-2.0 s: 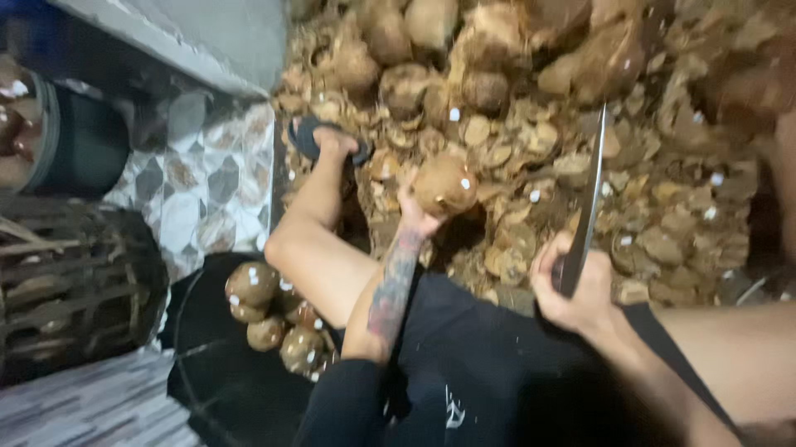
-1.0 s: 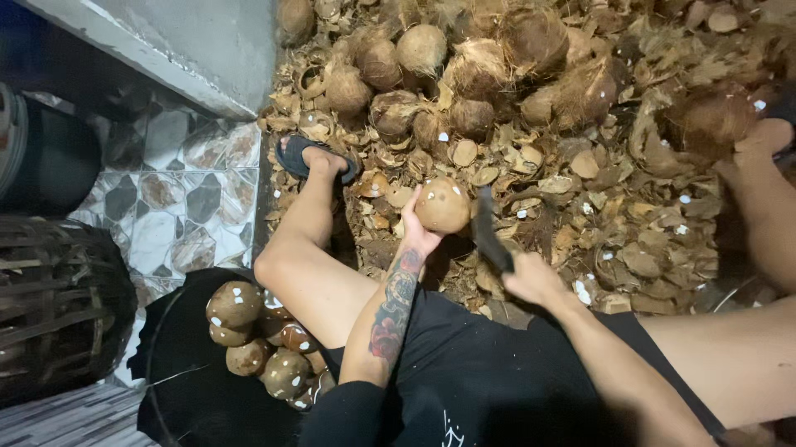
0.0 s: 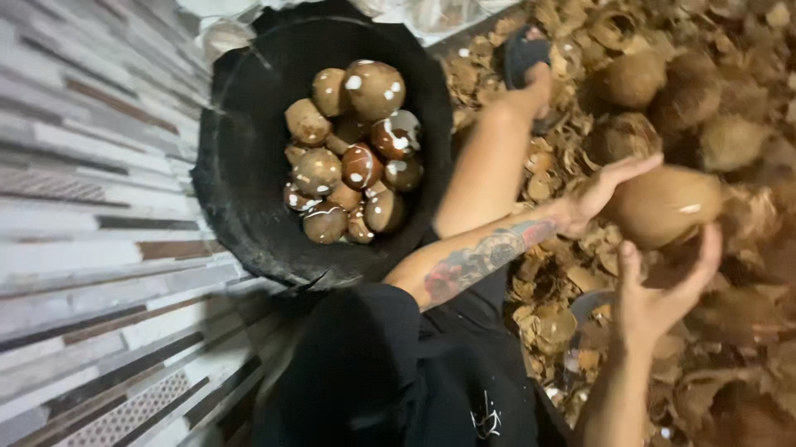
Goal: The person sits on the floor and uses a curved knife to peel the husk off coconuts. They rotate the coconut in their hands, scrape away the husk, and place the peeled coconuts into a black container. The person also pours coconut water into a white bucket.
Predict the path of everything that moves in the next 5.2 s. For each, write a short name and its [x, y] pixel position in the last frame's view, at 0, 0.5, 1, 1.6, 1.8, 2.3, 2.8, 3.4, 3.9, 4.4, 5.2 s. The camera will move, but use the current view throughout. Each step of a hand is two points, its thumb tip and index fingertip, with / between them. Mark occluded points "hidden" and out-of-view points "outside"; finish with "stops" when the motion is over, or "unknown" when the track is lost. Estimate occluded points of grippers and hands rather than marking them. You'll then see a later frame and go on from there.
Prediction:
large smooth peeled coconut: [665, 206] [403, 109] [400, 192] [401, 178] [401, 178] hidden hidden hidden hidden hidden hidden
small fibrous coconut: [746, 217] [746, 217] [746, 217] [746, 217] [746, 217] [746, 217] [757, 212] [693, 241] [673, 271] [619, 291] [617, 287]
left hand: [655, 169]/[668, 169] [415, 117]/[421, 71] [423, 186]/[403, 172] [396, 164]/[382, 165] [393, 140]/[391, 147] [634, 26]/[633, 18] [609, 133]/[600, 136] [635, 186]/[629, 184] [667, 267]/[668, 243] [588, 305]/[642, 281] [672, 311]/[605, 245]
right hand: [630, 252]/[712, 229] [431, 144]/[443, 105] [461, 146]/[458, 141] [496, 137]/[491, 131] [583, 144]/[576, 138] outside [708, 225]/[775, 190] [656, 282]/[707, 256] [627, 307]/[648, 293] [634, 302]/[657, 293] [660, 316]/[644, 309]

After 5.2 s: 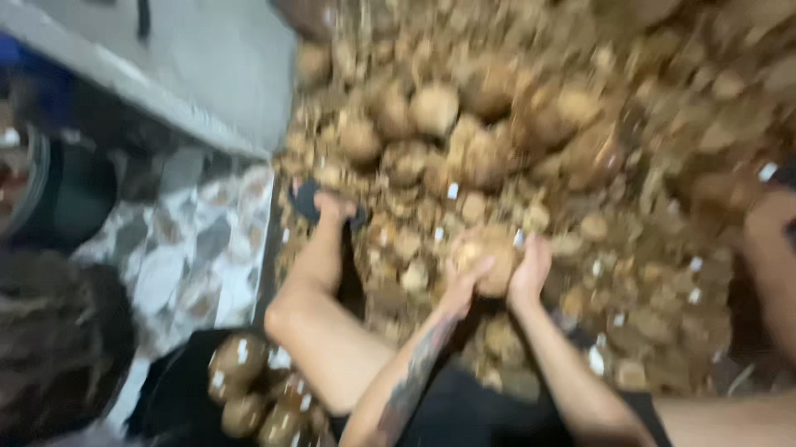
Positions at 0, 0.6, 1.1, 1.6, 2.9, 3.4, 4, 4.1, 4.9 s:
small fibrous coconut: [488, 260] [480, 257] [501, 292] [477, 293] [470, 273] [491, 294] [497, 302] [495, 299] [490, 294]
bunch of husk fibers: hidden hidden hidden hidden [522, 275] [539, 264] [559, 251] [557, 245] [569, 263]
left hand: [511, 247]/[455, 242] [504, 272]/[473, 238] [501, 291]/[503, 264] [445, 286]/[491, 263] [448, 248]/[474, 252] [500, 274]/[498, 262] [484, 276]/[512, 281] [484, 283]/[504, 284] [465, 273]/[500, 264]
right hand: [533, 236]/[525, 242] [526, 234]/[526, 247] [569, 180]/[576, 202] unknown

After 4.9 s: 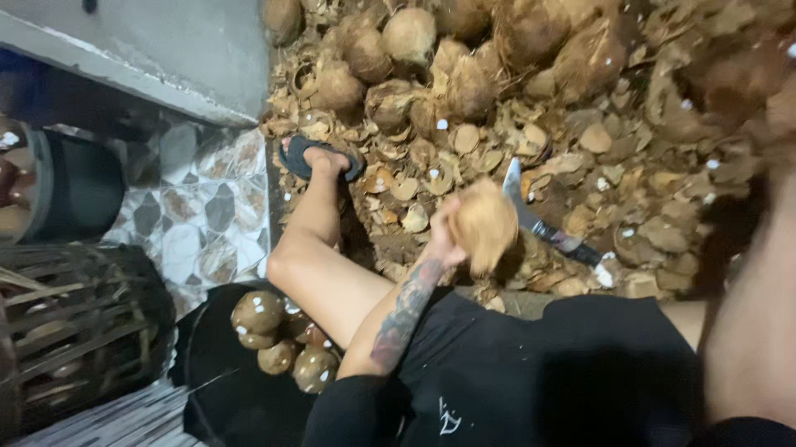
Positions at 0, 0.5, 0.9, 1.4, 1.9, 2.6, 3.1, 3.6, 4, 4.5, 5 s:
curved knife: [541, 227] [541, 227] [541, 227] [541, 227] [541, 227] [528, 222] [509, 193] [466, 252] [506, 319] [552, 322] [558, 337]
small fibrous coconut: [484, 223] [481, 207] [501, 271] [470, 216] [461, 208] [434, 196] [434, 185] [448, 202] [445, 201] [442, 198] [448, 203]
bunch of husk fibers: [567, 181] [577, 193] [720, 131] [655, 117] outside [672, 28] stops
left hand: [456, 205]/[494, 191] [461, 186]/[485, 189] [480, 268]/[519, 237] [448, 202]/[474, 196] [439, 192]/[466, 192] [407, 179]/[433, 177] [408, 172]/[435, 169] [426, 176]/[442, 180] [428, 180]/[440, 184] [421, 175]/[439, 176] [429, 179]/[445, 184]
right hand: [689, 142]/[683, 130] [495, 241]/[482, 216] [757, 110]/[774, 120] [649, 123]/[672, 108] outside [551, 267]/[562, 256] [556, 248]/[569, 245] [497, 299]/[496, 290] [485, 292]/[487, 293] [492, 298]/[498, 298] [492, 315]/[501, 321]

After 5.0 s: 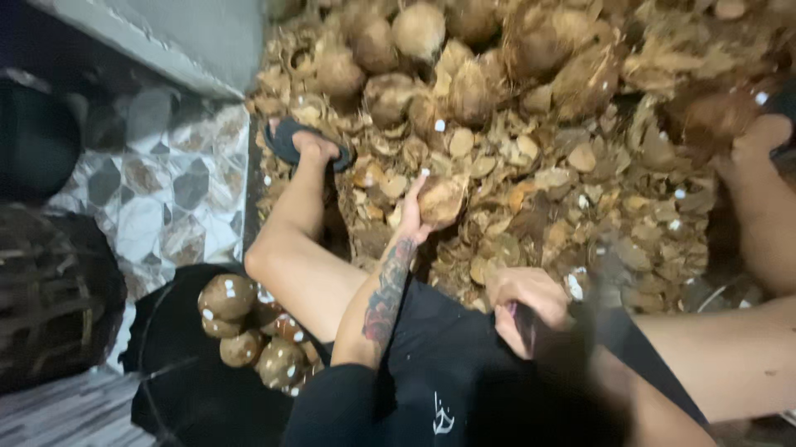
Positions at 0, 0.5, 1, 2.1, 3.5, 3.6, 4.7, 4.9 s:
curved knife: [572, 329] [542, 224] [498, 227] [487, 249] [570, 354] [480, 241] [516, 235] [604, 367]
right hand: [488, 311]/[495, 317] [506, 292]/[512, 296] [500, 292]/[502, 290] [487, 301]/[492, 309] [495, 297]/[499, 287] [477, 292]/[479, 275] [504, 281]/[508, 283] [502, 293]/[503, 282]

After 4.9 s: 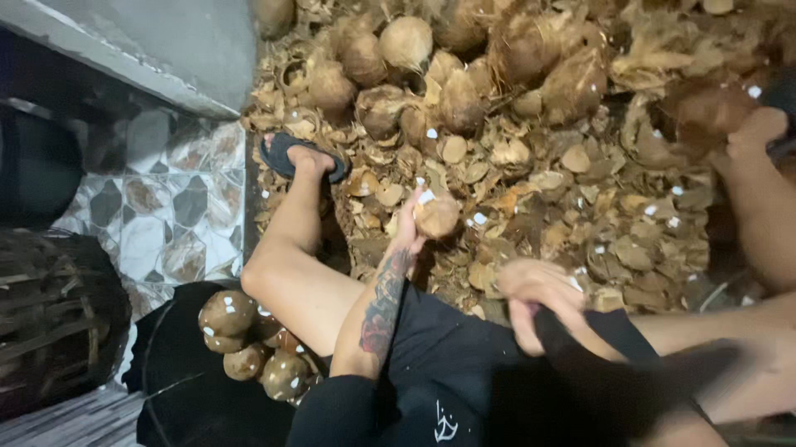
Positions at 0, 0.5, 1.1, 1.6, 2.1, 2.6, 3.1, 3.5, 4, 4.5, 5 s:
curved knife: [603, 372] [608, 332] [538, 298] [528, 240] [489, 229] [471, 245] [501, 262] [584, 361] [554, 317] [531, 205] [481, 255]
small fibrous coconut: [437, 215] [436, 211] [439, 211] [434, 207] [434, 201] [431, 204] [436, 207] [431, 209] [428, 200] [421, 200] [443, 219]
left hand: [423, 186]/[438, 191] [418, 189]/[438, 194] [422, 183]/[443, 190] [418, 188]/[430, 188] [413, 188]/[426, 186] [415, 194]/[432, 194] [411, 189]/[434, 190] [415, 188]/[436, 192] [409, 180]/[428, 182] [389, 185]/[418, 179] [431, 191]/[437, 185]
right hand: [499, 299]/[499, 288] [503, 315]/[509, 320] [497, 315]/[503, 325] [511, 303]/[517, 302] [491, 296]/[495, 299] [485, 313]/[495, 320] [490, 301]/[496, 314] [496, 302]/[508, 312] [488, 312]/[493, 311] [513, 280]/[516, 274] [487, 301]/[493, 312]

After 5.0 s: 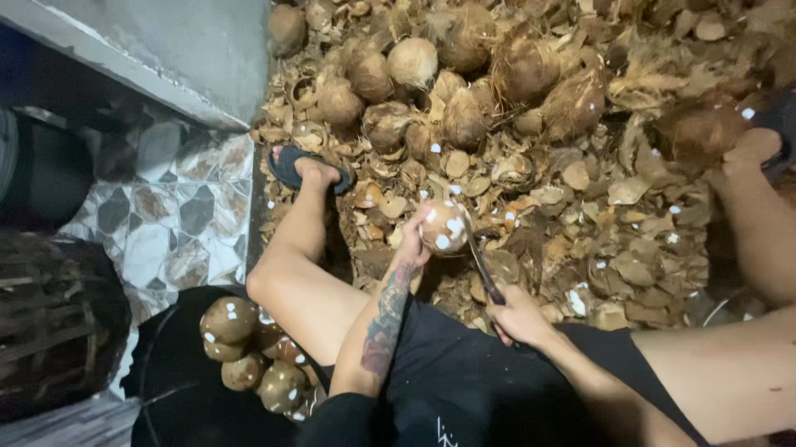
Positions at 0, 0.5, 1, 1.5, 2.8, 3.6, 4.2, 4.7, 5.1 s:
curved knife: [481, 263] [493, 251] [508, 261] [478, 256] [547, 227] [499, 280] [485, 271] [508, 255] [483, 262]
small fibrous coconut: [444, 227] [444, 210] [445, 203] [442, 217] [440, 211] [441, 218] [448, 221] [442, 216] [446, 215]
left hand: [434, 198]/[439, 193] [437, 197]/[443, 189] [424, 187]/[445, 191] [438, 197]/[446, 198] [425, 199]/[439, 195] [432, 195]/[446, 206] [439, 199]/[452, 207] [426, 195]/[445, 190] [434, 195]/[445, 197]
right hand: [486, 309]/[492, 319] [484, 338]/[489, 337] [502, 305]/[503, 312] [497, 306]/[500, 306] [489, 299]/[497, 306] [493, 311]/[503, 300] [495, 317]/[505, 318] [489, 309]/[491, 306] [485, 308]/[487, 300]

